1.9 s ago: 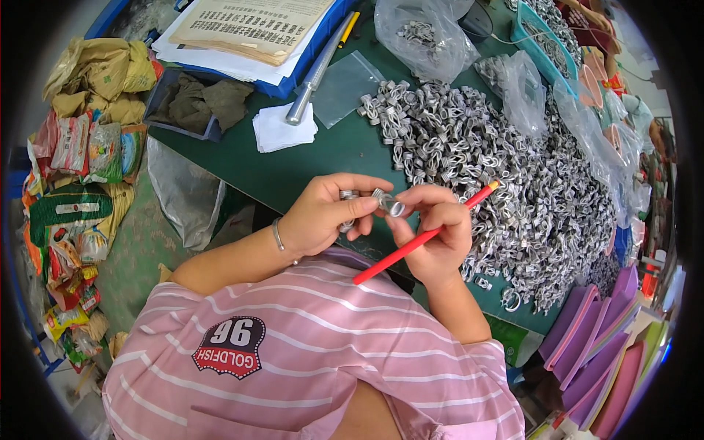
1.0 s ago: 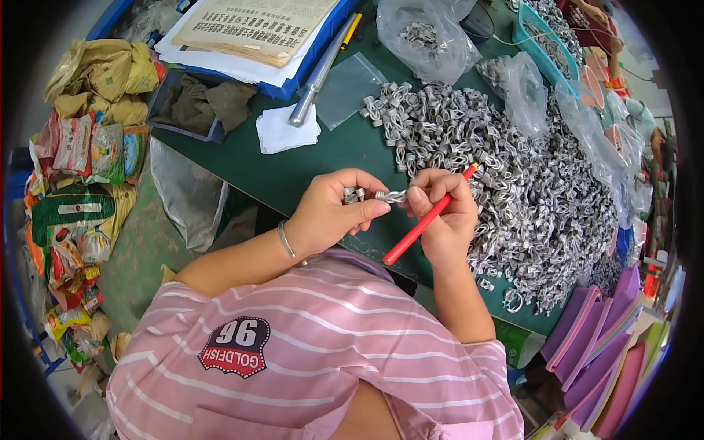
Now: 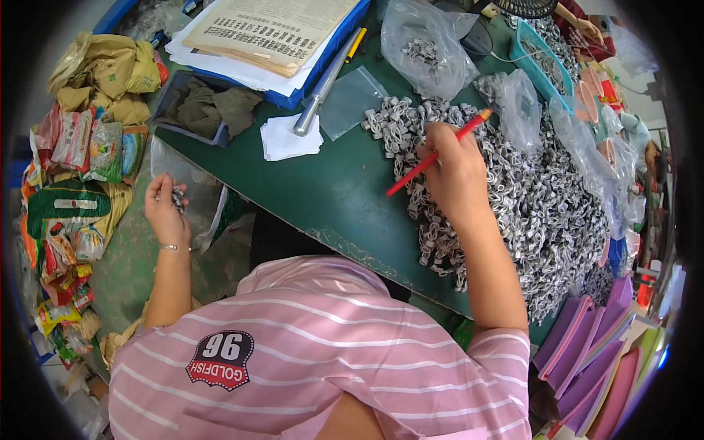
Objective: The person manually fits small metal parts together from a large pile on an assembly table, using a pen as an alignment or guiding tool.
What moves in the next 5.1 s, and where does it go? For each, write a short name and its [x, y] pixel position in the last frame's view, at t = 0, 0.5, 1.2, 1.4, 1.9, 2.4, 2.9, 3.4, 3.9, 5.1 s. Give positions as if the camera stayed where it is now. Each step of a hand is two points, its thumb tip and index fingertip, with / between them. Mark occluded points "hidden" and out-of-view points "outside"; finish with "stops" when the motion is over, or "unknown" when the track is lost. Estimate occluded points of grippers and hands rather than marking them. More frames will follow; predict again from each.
red pencil: [439, 153] [421, 212] [424, 234] [420, 208] [389, 191] [558, 140] [554, 95] [570, 97] [561, 172] [580, 118]
silver looped metal part: hidden [376, 188] [384, 203] [353, 197] [335, 196] [320, 196] [313, 199] [315, 200] [375, 168] [430, 164]
silver looped metal part: hidden hidden hidden hidden hidden hidden hidden hidden [544, 134] [566, 111]
left hand: [170, 177]/[171, 173] [334, 203]/[339, 170] [364, 203]/[375, 189] [345, 188]/[357, 175] [334, 180]/[337, 177] [338, 201]/[338, 194] [332, 202]/[330, 195] [332, 203]/[332, 197] [396, 176]/[399, 164] [450, 175]/[451, 166]
right hand: [433, 153]/[437, 149] [400, 196]/[424, 190] [395, 222]/[432, 221] [397, 190]/[418, 192] [383, 193]/[382, 175] [549, 126]/[557, 135] [546, 85]/[556, 95] [563, 88]/[572, 97] [557, 149]/[569, 157] [577, 118]/[585, 124]

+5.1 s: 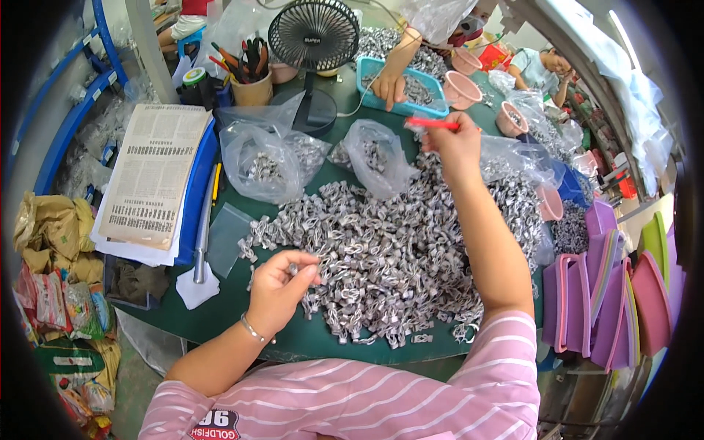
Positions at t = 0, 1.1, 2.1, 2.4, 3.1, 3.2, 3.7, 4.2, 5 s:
red pencil: [433, 124] [370, 257] [336, 332] [344, 330] [344, 334] [371, 333] [358, 278] [363, 277] [372, 269]
silver looped metal part: [293, 268] [244, 286] [281, 322] [284, 325] [289, 316] [284, 327] outside [382, 391] [304, 320]
left hand: [314, 269]/[314, 259] [261, 284]/[263, 278] [303, 326]/[300, 306] [307, 333]/[304, 316] [304, 315]/[317, 308] [296, 315]/[305, 319] outside outside [340, 332]/[340, 330]
right hand: [431, 126]/[442, 126] [359, 243]/[357, 236] [320, 320]/[326, 318] [323, 323]/[334, 316] [317, 337]/[350, 319] [340, 320]/[365, 316] [361, 268]/[353, 265] [365, 268]/[361, 267] [364, 271]/[369, 266]

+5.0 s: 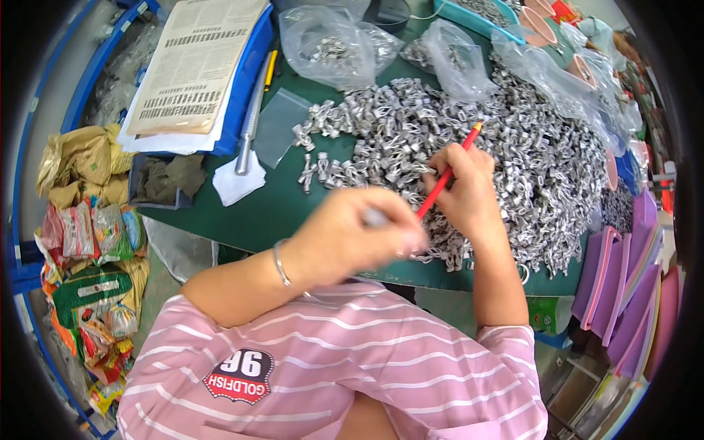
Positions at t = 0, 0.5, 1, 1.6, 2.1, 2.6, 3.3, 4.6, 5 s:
red pencil: [448, 174] [431, 229] [429, 247] [422, 187] [419, 219] [431, 245] [439, 273] [426, 260] [419, 264]
silver looped metal part: [374, 218] [336, 200] [340, 214] [341, 213] [342, 204] [340, 219] [330, 241] hidden hidden
silver looped metal part: hidden [386, 204] [395, 220] hidden hidden hidden hidden hidden hidden
silver looped metal part: hidden hidden hidden hidden [388, 204] [387, 220] [359, 236] hidden hidden
silver looped metal part: hidden hidden hidden hidden hidden hidden hidden [391, 231] [364, 236]
left hand: [417, 238]/[415, 236] [373, 209]/[368, 188] [375, 224]/[377, 206] [373, 216]/[370, 214] [376, 206]/[379, 201] [386, 235]/[382, 208] [348, 217]/[365, 206] [372, 233]/[382, 214] [365, 221]/[382, 215]
right hand: [437, 176]/[447, 169] [413, 205]/[430, 206] [400, 231]/[435, 229] [427, 190]/[427, 182] [402, 210]/[411, 207] [407, 221]/[429, 219] [410, 244]/[443, 246] [397, 247]/[433, 243] [387, 241]/[415, 245]

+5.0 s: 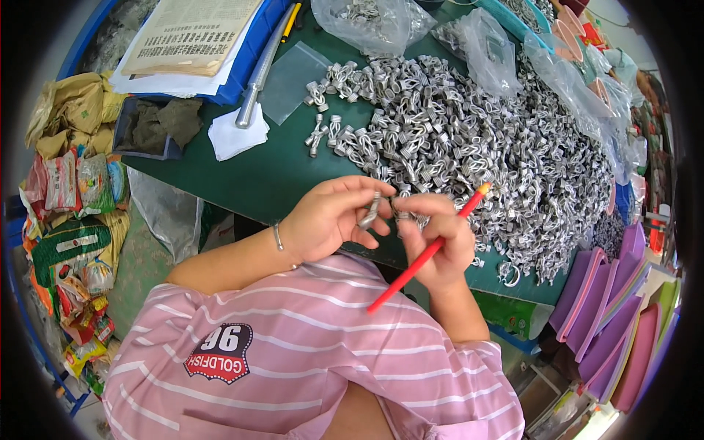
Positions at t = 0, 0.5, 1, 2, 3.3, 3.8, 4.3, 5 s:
red pencil: [429, 250] [426, 215] [430, 238] [377, 184] [408, 234] [372, 155] [421, 189] [404, 208]
silver looped metal part: [371, 211] [353, 187] [345, 202] [312, 173] [331, 210] outside outside [309, 172]
silver looped metal part: hidden [397, 187] [397, 207] hidden hidden hidden hidden hidden
left hand: [374, 195]/[393, 191] [379, 192]/[382, 185] [379, 216]/[388, 194] [336, 170]/[337, 168] [355, 193]/[370, 185] unknown
right hand: [398, 220]/[428, 229] [403, 193]/[420, 202] [402, 219]/[432, 220] [375, 177]/[381, 173] [370, 226]/[409, 222] [376, 151]/[379, 145] [397, 152]/[420, 159] [373, 192]/[410, 186]

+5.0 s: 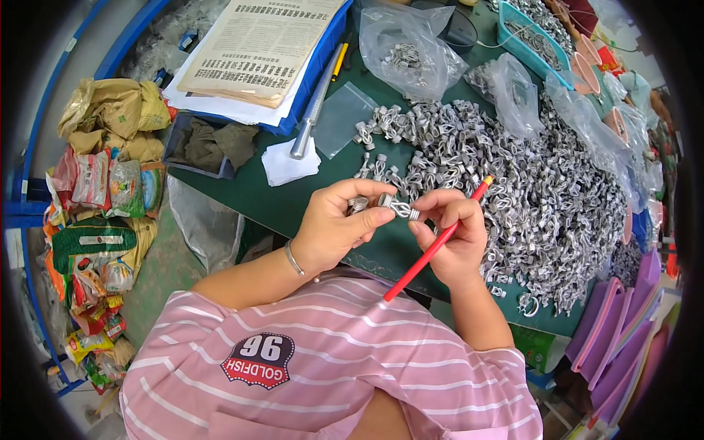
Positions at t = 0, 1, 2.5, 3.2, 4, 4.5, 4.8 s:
red pencil: [439, 240] hidden hidden [443, 255] [435, 264] [444, 250] [426, 236]
silver looped metal part: [359, 205] [204, 227] hidden hidden hidden hidden hidden
silver looped metal part: hidden hidden [384, 193] [402, 231] [405, 232] hidden hidden
silver looped metal part: hidden hidden hidden [371, 170] [371, 170] [374, 166] [395, 214]
left hand: [388, 216]/[391, 192] [193, 212]/[199, 210] [375, 197]/[371, 190] [396, 244]/[399, 217] [390, 230]/[402, 217] [367, 175]/[366, 168] [381, 215]/[386, 207]

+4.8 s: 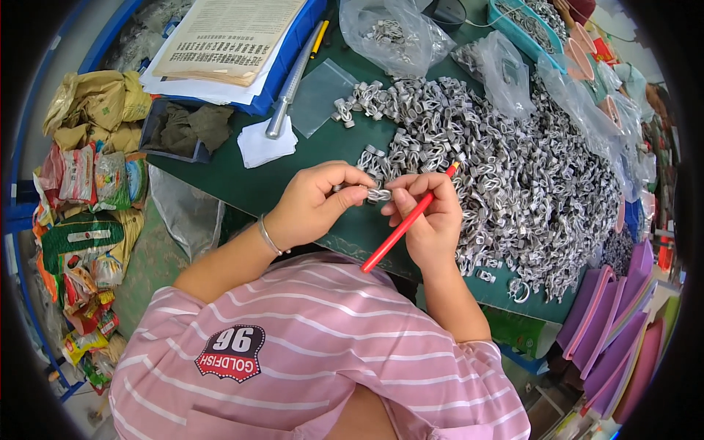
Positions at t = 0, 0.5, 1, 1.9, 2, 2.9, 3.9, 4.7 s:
red pencil: [410, 218] [415, 242] [427, 233] [420, 212] [421, 212] [427, 245] [417, 218] [416, 242]
silver looped metal part: hidden hidden [365, 148] [381, 176] [383, 181] hidden hidden hidden
silver looped metal part: hidden hidden hidden hidden hidden hidden [374, 177] [384, 208]
left hand: [363, 195]/[368, 187] [363, 197]/[373, 190] [356, 169]/[357, 153] [356, 175]/[366, 172] [359, 177]/[368, 172] [361, 160]/[368, 156] [368, 189]/[368, 164] [367, 205]/[377, 194]
right hand: [401, 192]/[415, 192] [388, 224]/[424, 222] [417, 201]/[432, 207] [416, 182]/[424, 179] [415, 183]/[424, 180] [404, 217]/[432, 219] [406, 194]/[414, 189] [389, 224]/[422, 224]

